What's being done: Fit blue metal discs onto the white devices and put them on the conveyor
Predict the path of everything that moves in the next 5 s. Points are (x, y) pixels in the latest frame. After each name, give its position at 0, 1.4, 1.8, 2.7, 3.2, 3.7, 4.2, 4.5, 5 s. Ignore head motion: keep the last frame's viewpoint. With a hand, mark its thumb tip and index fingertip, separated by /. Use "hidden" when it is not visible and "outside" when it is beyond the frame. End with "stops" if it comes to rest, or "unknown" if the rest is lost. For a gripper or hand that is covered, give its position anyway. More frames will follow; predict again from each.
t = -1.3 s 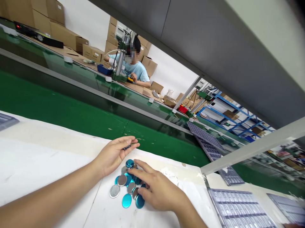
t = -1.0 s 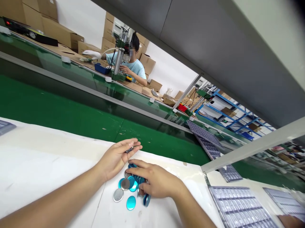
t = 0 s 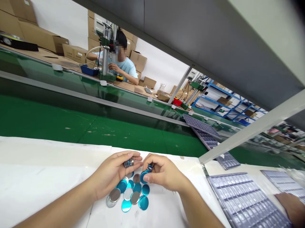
stack of blue metal discs: (129, 163) (136, 166) (135, 163) (136, 162) (131, 162) (125, 149) (125, 152) stops
small bunch of blue metal discs: (146, 174) (140, 163) hidden hidden hidden hidden hidden hidden hidden
small bunch of blue metal discs: (143, 203) (143, 203) (143, 203) (143, 203) (143, 203) (143, 201) (146, 204) (148, 208) (148, 189)
left hand: (135, 154)/(140, 155) (139, 159)/(146, 155) (141, 161)/(148, 155) (140, 163)/(145, 152) (133, 155)/(137, 149) (126, 147)/(128, 140) (125, 149)/(130, 141) (124, 146)/(132, 143) (126, 149)/(131, 144)
right hand: (142, 180)/(145, 172) (144, 167)/(136, 164) (141, 170)/(135, 162) (143, 166)/(141, 163) (147, 162)/(145, 153) (146, 210)/(144, 193) (150, 211)/(142, 205) (149, 214)/(147, 206) (150, 193)/(149, 191)

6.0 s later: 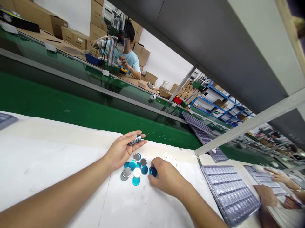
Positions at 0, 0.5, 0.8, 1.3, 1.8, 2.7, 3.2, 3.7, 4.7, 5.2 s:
stack of blue metal discs: (135, 140) (136, 140) (136, 141) (136, 140) (136, 140) (142, 146) (142, 146) (142, 146) (144, 149) (143, 145)
small bunch of blue metal discs: (152, 171) (153, 170) (144, 170) (152, 165) (146, 163) (152, 144) (148, 144) hidden hidden hidden
left hand: (137, 137)/(141, 132) (137, 137)/(141, 132) (137, 137)/(141, 132) (138, 137)/(142, 133) (139, 138)/(142, 133) (145, 143)/(149, 140) (146, 143)/(150, 137) (146, 142)/(149, 138) (144, 143)/(150, 140) (146, 146)/(149, 138)
right hand: (154, 174)/(154, 171) (154, 174)/(152, 171) (146, 175)/(141, 168) (150, 168)/(146, 164) (148, 168)/(143, 165) (151, 148)/(149, 144) (148, 150)/(144, 142) (150, 146)/(145, 143) (155, 148)/(149, 145) (148, 151)/(146, 141)

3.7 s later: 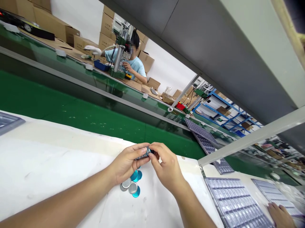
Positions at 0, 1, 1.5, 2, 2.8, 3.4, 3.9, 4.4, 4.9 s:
stack of blue metal discs: (144, 154) (146, 157) (145, 152) (144, 155) (137, 163) (142, 166) (142, 163) (144, 160) (143, 158)
left hand: (148, 150)/(151, 145) (147, 150)/(152, 148) (148, 154)/(152, 145) (145, 149)/(150, 145) (146, 148)/(149, 149) (147, 148)/(149, 156) (144, 149)/(148, 152) (148, 149)/(154, 150) (146, 148)/(149, 147)
right hand: (152, 154)/(147, 151) (157, 156)/(151, 153) (150, 160)/(149, 149) (148, 159)/(145, 150) (139, 166)/(137, 151) (146, 172)/(137, 166) (144, 172)/(139, 165) (145, 172)/(136, 160) (144, 173)/(137, 164)

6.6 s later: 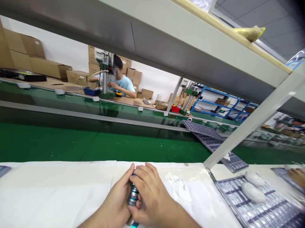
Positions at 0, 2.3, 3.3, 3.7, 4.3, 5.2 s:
stack of blue metal discs: (133, 193) hidden outside stops
round white vented device: (254, 193) (269, 180) (164, 212) (170, 225) outside (138, 165)
round white vented device: hidden hidden hidden (283, 219) (283, 219) (279, 188)
blue metal disc: hidden hidden outside outside outside (137, 160)
right hand: (137, 203)/(129, 178) (261, 181)/(266, 180) outside outside (176, 225)/(177, 204) (256, 182)/(271, 182)

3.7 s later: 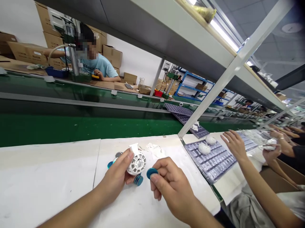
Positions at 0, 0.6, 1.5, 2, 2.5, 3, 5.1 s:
round white vented device: (136, 163) (141, 165) (116, 137) (111, 104) stops
round white vented device: (204, 149) (204, 149) (216, 140) (160, 149) (129, 149) (131, 152) hidden
blue metal disc: (152, 173) (145, 168) (115, 134) (111, 110) hidden hidden hidden
blue metal disc: hidden hidden hidden hidden (146, 182) (151, 172) hidden
left hand: (133, 151)/(139, 159) (140, 157)/(146, 158) (115, 133)/(116, 133) (131, 144)/(136, 147) (125, 141)/(134, 150) (130, 146)/(135, 152) unknown
right hand: (153, 176)/(150, 174) (146, 168)/(148, 158) (206, 140)/(214, 139) (158, 153)/(170, 136) (144, 183)/(145, 182) (150, 171)/(147, 166) (182, 137)/(180, 135)

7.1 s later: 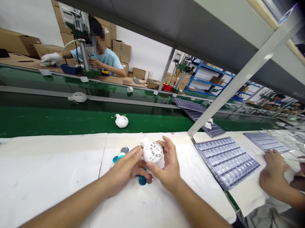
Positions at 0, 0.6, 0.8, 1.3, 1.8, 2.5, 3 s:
round white vented device: (152, 153) (133, 155) (132, 153) (132, 154) (132, 155) (135, 159) (140, 157)
blue metal disc: hidden (152, 173) (159, 152) (141, 159) (144, 157) (140, 166) (142, 162)
left hand: (142, 148)/(148, 151) (134, 144)/(137, 154) (132, 143)/(137, 151) (135, 146)/(141, 147) (136, 145)/(140, 154) (141, 155)/(143, 156) (142, 159)/(146, 150)
right hand: (151, 163)/(163, 138) (156, 174)/(152, 177) (158, 154)/(155, 151) (144, 158)/(139, 155) (145, 158)/(144, 156) (140, 162)/(138, 147) (149, 157)/(140, 142)

